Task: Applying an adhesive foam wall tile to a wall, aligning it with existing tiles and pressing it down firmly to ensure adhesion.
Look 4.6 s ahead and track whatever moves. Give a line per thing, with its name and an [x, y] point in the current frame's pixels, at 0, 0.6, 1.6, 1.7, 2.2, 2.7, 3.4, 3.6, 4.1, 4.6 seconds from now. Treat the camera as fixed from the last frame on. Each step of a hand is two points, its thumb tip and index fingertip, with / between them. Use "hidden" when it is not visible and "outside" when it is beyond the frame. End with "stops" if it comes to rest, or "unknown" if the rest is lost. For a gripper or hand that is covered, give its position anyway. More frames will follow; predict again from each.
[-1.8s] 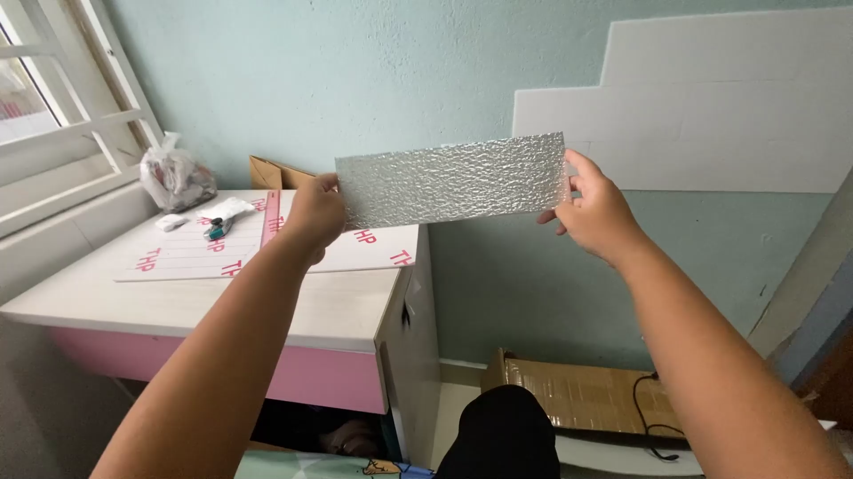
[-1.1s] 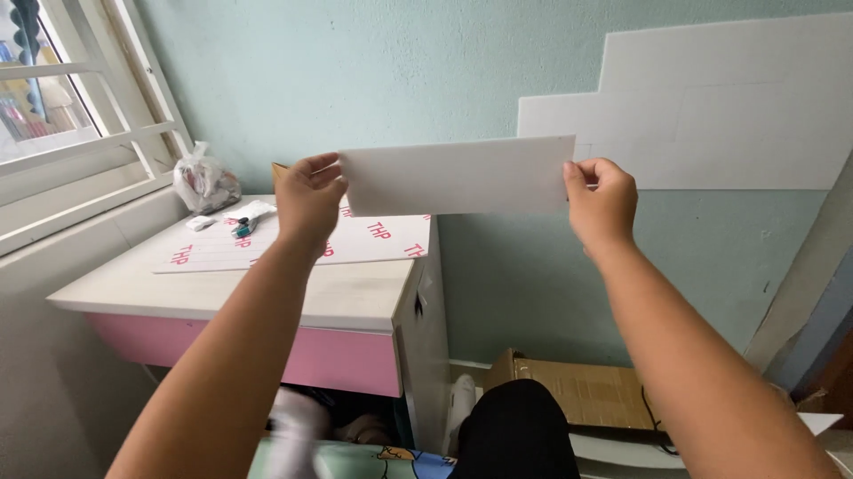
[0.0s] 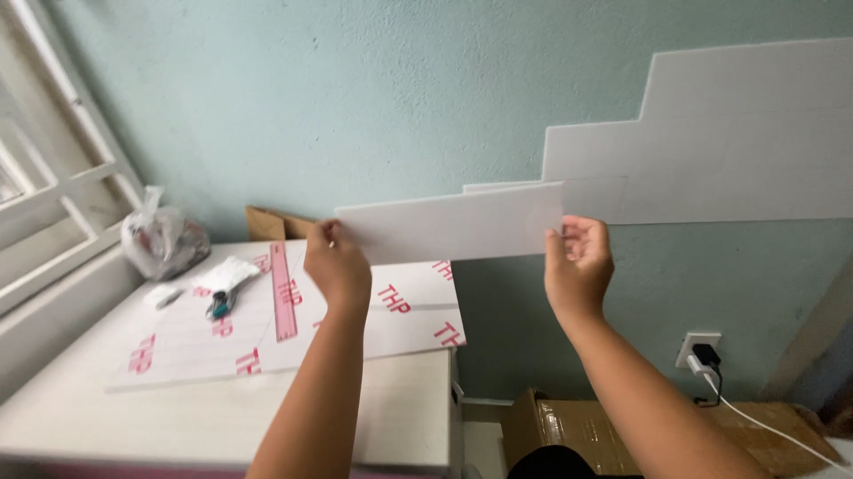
white foam wall tile: [450, 225] [456, 244] [628, 223] [663, 223] [739, 208] [722, 274] [660, 314] [672, 316] [662, 220] [679, 174]
left hand: [335, 229]/[337, 225] [366, 254]/[337, 226] [524, 272]/[498, 156] [538, 262]/[532, 156] [589, 246]/[636, 135] [563, 287]/[564, 229] [550, 323]/[581, 272] [573, 327]/[582, 270] [547, 263]/[572, 176] [561, 219]/[588, 123]
right hand: [553, 234]/[568, 225] [609, 241]/[590, 259] [842, 209]/[836, 219] outside outside outside [832, 297]/outside [829, 310]/[845, 300] [822, 196]/[834, 197] [842, 140]/outside

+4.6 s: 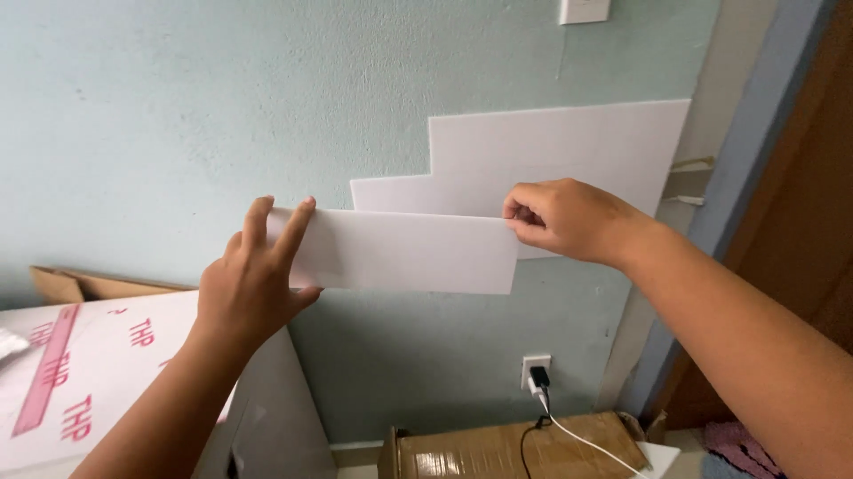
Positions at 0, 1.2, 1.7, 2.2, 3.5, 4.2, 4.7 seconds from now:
white foam wall tile: [396, 250] [378, 194] [370, 179] [340, 141] [342, 152] stops
left hand: [307, 294]/[308, 204] [322, 230]/[312, 164] [323, 222]/[307, 162] [294, 178]/[270, 122] [297, 188]/[282, 132] stops
right hand: [514, 218]/[526, 225] [465, 168]/[461, 166] [453, 170]/[472, 137] [434, 144]/[435, 115] [431, 152]/[429, 114] stops

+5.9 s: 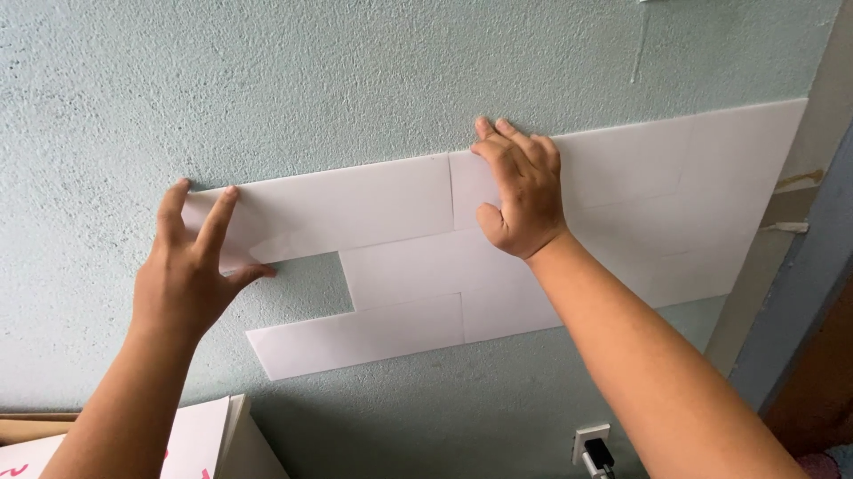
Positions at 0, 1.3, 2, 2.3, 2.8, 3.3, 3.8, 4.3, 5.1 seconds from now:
white foam wall tile: [328, 210] [227, 315] [220, 314] [211, 300] [229, 303] [235, 303] [238, 302] [228, 305] [229, 304]
left hand: [267, 278]/[231, 196] [155, 372]/[112, 307] [151, 363]/[97, 308] [150, 355]/[83, 302] [161, 356]/[108, 298] [169, 356]/[118, 296] [174, 352]/[125, 292] [186, 355]/[126, 289] [186, 336]/[79, 316]
right hand: [489, 206]/[476, 153] [382, 299]/[369, 257] [363, 322]/[360, 288] [363, 324]/[357, 287] [364, 325]/[354, 281] [363, 327]/[353, 282] [363, 327]/[353, 283] [365, 325]/[342, 284] [366, 325]/[341, 282]

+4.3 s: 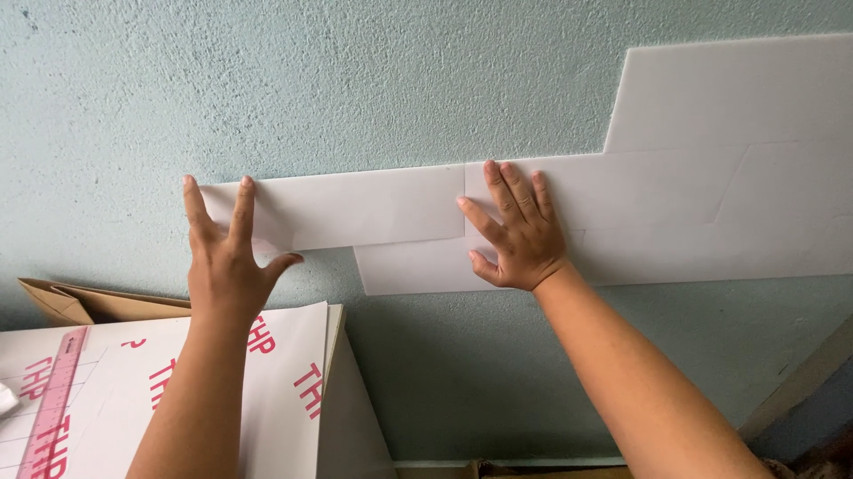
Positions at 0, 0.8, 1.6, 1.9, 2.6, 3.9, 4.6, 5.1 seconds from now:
white foam wall tile: [341, 209] [342, 207] [342, 209] [340, 214] [352, 240] [467, 81] [439, 102] [460, 106]
left hand: [295, 255]/[248, 178] [296, 236]/[205, 199] [296, 235]/[210, 199] [271, 224]/[191, 210] [309, 158]/[291, 86] [326, 118]/[307, 87] [344, 132]/[305, 93] [351, 140]/[307, 99]
right hand: [473, 249]/[459, 200] [473, 249]/[458, 199] [473, 249]/[458, 199] [473, 250]/[460, 198] [391, 262]/[420, 259] [634, 136]/[681, 29] [624, 142]/[634, 71] [621, 142]/[628, 75]

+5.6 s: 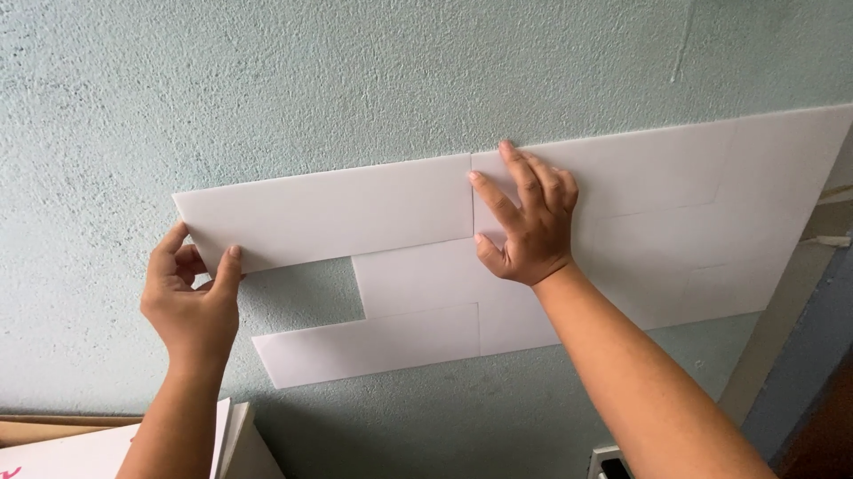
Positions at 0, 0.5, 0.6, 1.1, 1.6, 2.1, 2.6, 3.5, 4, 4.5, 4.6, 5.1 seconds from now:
left hand: [232, 251]/[189, 221] [233, 251]/[187, 221] [234, 251]/[187, 222] [235, 252]/[188, 226] [266, 256]/[185, 221] stops

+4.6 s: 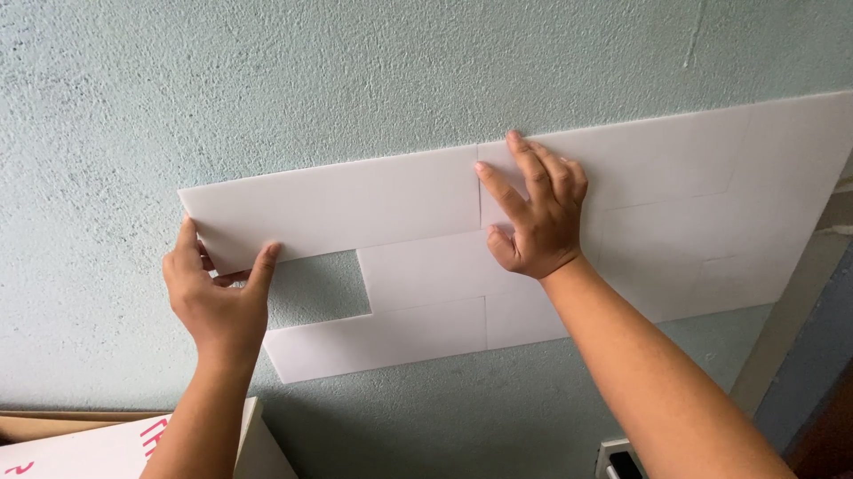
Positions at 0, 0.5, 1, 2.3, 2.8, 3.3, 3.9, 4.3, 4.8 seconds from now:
white foam wall tile: [339, 205] [339, 205] [338, 206] [333, 211] [307, 229] [299, 195] [204, 303] [214, 313] [216, 308]
left hand: [271, 246]/[184, 220] [270, 245]/[186, 220] [271, 244]/[184, 221] [220, 250]/[186, 223] [165, 241]/[148, 226] [136, 216]/[124, 198] [68, 347]/[51, 338] [162, 349]/[42, 350] [180, 341]/[52, 339]
right hand: [496, 224]/[480, 168] [495, 223]/[477, 169] [495, 223]/[478, 169] [492, 225]/[500, 177] [495, 227]/[503, 172] [552, 177]/[511, 172] [332, 257]/[345, 220] [338, 254]/[339, 249] [354, 267]/[353, 248]

